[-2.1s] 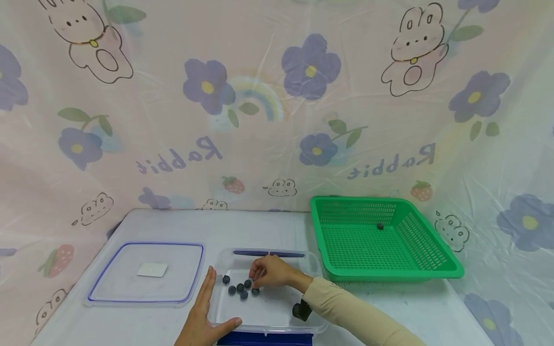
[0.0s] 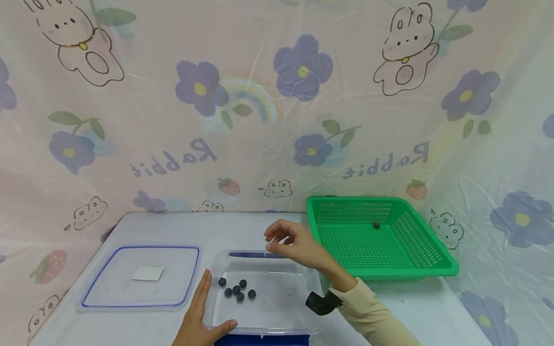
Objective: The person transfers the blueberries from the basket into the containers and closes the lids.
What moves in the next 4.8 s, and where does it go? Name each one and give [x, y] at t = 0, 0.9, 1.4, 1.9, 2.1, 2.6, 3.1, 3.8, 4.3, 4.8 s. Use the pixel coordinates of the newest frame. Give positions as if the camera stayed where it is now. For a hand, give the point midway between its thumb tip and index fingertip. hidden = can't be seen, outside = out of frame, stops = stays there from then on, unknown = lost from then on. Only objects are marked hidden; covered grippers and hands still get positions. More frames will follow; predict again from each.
right hand: [268, 244] [356, 184] [386, 174] [397, 175] [398, 180] [396, 195] [394, 209] [385, 219] [384, 223] [384, 225]

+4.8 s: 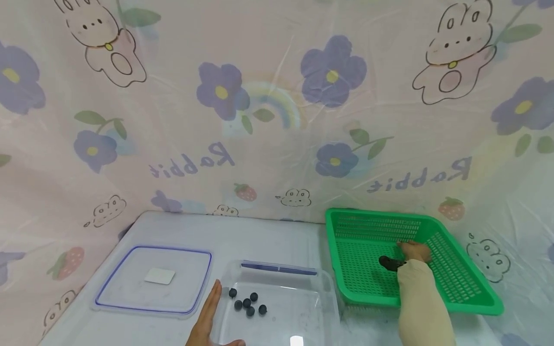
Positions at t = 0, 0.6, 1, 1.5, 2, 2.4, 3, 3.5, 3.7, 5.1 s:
blueberry: [399, 244] hidden hidden hidden [401, 240] [409, 228] [412, 218] [409, 219] [403, 222] [291, 266]
right hand: [412, 243] [411, 248] [404, 248] [414, 247] [412, 245] [416, 228] [418, 219] [414, 221] [409, 225] [295, 270]

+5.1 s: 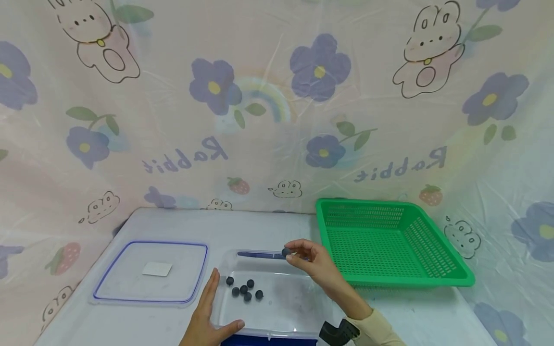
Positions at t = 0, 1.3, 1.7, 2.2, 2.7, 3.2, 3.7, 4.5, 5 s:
blueberry: [286, 252] [258, 282] [258, 285] stops
right hand: [289, 255] [259, 287] [261, 290] [264, 288] [265, 290] [263, 290] [260, 287] [259, 273] [252, 257]

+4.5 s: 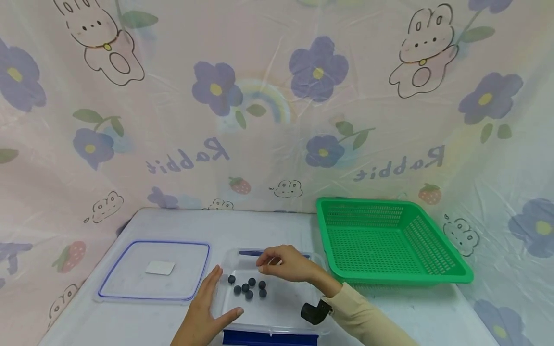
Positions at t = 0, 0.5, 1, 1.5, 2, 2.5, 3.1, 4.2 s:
clear plastic lid with blue seal: [156, 270] [156, 270] [156, 270] [156, 270] [156, 270] [156, 270] [152, 272] [140, 264]
left hand: [233, 289] [210, 273] [167, 260] [122, 254] [112, 259] [103, 270] [99, 274] [83, 271]
right hand: [260, 270] [254, 253] [212, 260] [175, 265] [186, 272] [202, 273] [201, 275] [189, 267]

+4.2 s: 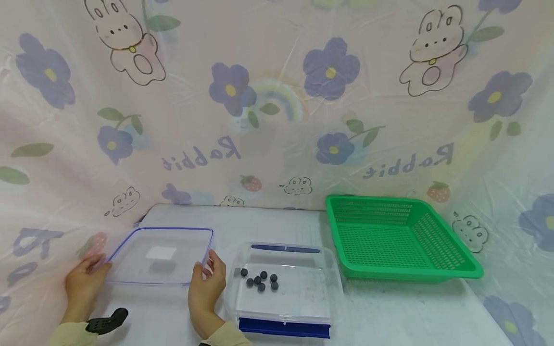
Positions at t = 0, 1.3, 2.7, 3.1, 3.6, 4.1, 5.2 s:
clear plastic lid with blue seal: [159, 256] [215, 241] [281, 241] [285, 231] [289, 228] [290, 246] [290, 271]
left hand: [105, 261] [159, 239] [225, 231] [227, 223] [229, 226] [229, 241] [231, 274]
right hand: [205, 259] [271, 248] [338, 240] [345, 233] [349, 239] [355, 259] [347, 283]

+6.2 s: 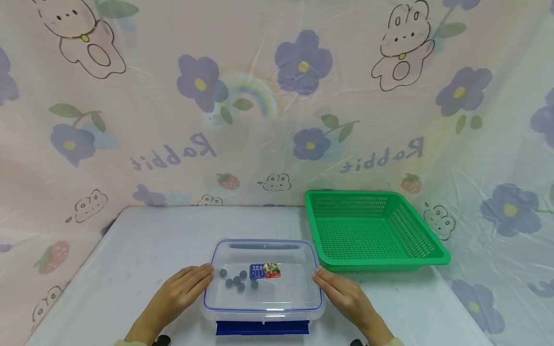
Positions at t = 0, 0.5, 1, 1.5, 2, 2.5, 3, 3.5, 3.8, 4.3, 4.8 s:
right hand: [322, 283] [317, 284] [318, 285] [317, 273] [315, 274] [314, 275] [314, 273] [313, 271] [313, 273] [312, 274] [312, 279]

